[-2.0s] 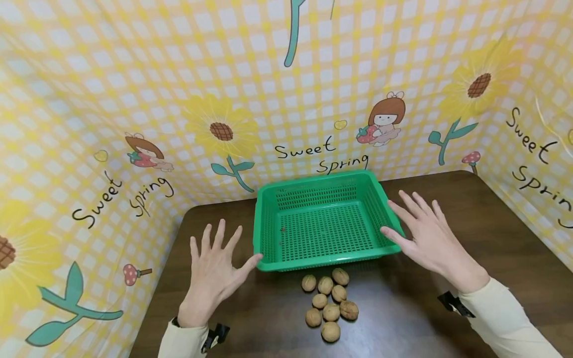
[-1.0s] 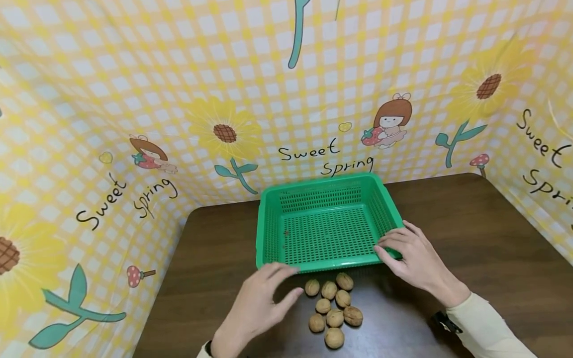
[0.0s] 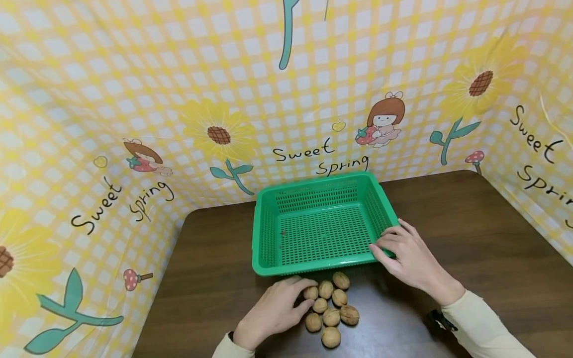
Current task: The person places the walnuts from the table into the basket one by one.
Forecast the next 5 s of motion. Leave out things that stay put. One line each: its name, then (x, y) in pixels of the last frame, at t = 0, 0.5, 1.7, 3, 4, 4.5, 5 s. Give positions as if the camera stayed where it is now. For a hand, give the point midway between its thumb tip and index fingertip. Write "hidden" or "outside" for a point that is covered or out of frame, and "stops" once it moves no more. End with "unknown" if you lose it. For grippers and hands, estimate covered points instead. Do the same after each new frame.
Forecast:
light brown walnut: (311, 292) (323, 274) (312, 204) hidden (315, 216) stops
light brown walnut: (331, 317) (331, 317) (331, 317) (331, 317) (334, 317) (333, 317) (338, 305)
left hand: (308, 291) (318, 271) (309, 201) (321, 230) (330, 312) (330, 315) (335, 302)

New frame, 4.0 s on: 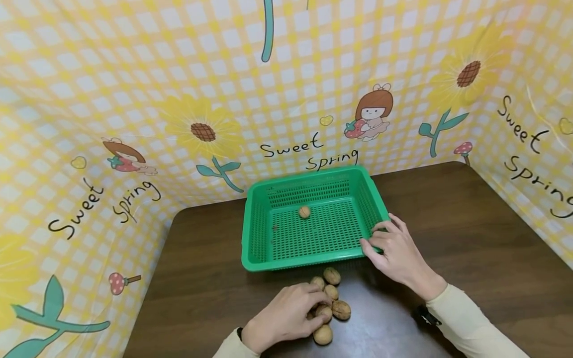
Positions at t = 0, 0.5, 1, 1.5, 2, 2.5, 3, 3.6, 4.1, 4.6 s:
light brown walnut: (324, 313) (324, 314) (328, 302) (312, 241) (296, 200) (290, 212) stops
left hand: (320, 309) (320, 312) (325, 300) (308, 242) (291, 197) (284, 207) (288, 211) (293, 199) (319, 235) (329, 294)

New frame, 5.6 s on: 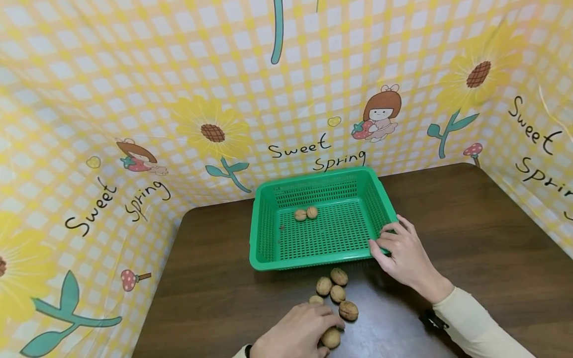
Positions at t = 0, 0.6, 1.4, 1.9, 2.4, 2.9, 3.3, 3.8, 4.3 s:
light brown walnut: (331, 338) (336, 325) (332, 238) (324, 205) (322, 213) (319, 217) (319, 216) (320, 212) (322, 223)
left hand: (326, 336) (333, 326) (327, 243) (319, 206) (315, 213) (308, 219) (308, 219) (314, 212) (311, 205)

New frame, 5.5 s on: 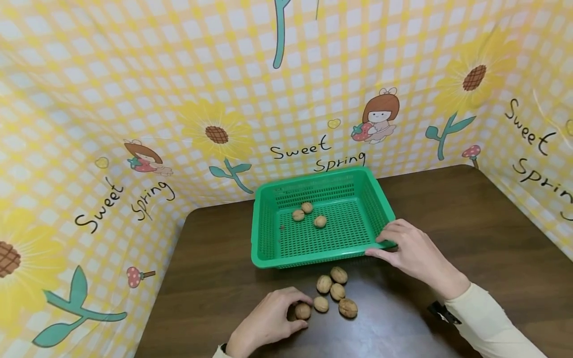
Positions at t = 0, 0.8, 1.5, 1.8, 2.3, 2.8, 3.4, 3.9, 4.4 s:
brown walnut: (303, 311) (309, 292) (303, 223) (299, 200) (302, 206) (313, 216) (313, 222) stops
left hand: (302, 311) (307, 293) (298, 222) (293, 199) (297, 204) (307, 214) (306, 205) (299, 202) (328, 291)

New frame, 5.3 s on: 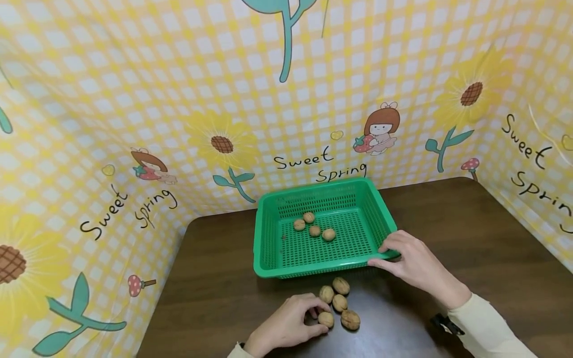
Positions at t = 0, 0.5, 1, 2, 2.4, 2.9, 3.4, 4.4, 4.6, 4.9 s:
small light brown walnut: (326, 319) (328, 314) (331, 294) (309, 211) (306, 214) (311, 223) stops
left hand: (321, 318) (323, 314) (323, 291) (304, 209) (299, 214) (305, 221) (306, 215) (331, 292) (324, 295) (321, 294)

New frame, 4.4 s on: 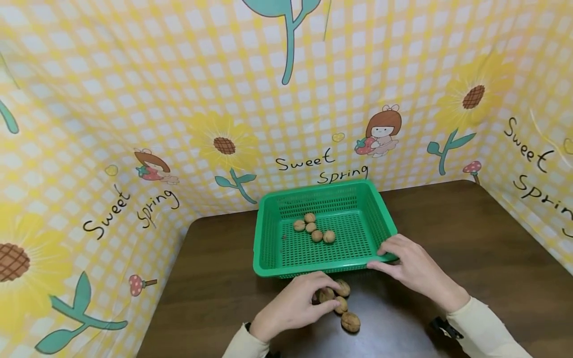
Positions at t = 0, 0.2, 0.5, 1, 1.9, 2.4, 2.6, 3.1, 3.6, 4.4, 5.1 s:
light brown walnut: (327, 295) (327, 295) (327, 295) (326, 297) (328, 272) (320, 217) (311, 205) (312, 209) (315, 213) (320, 223) (324, 226)
left hand: (331, 293) (324, 297) (321, 296) (321, 297) (324, 273) (315, 218) (307, 205) (306, 208) (310, 214) (312, 220) (312, 204)

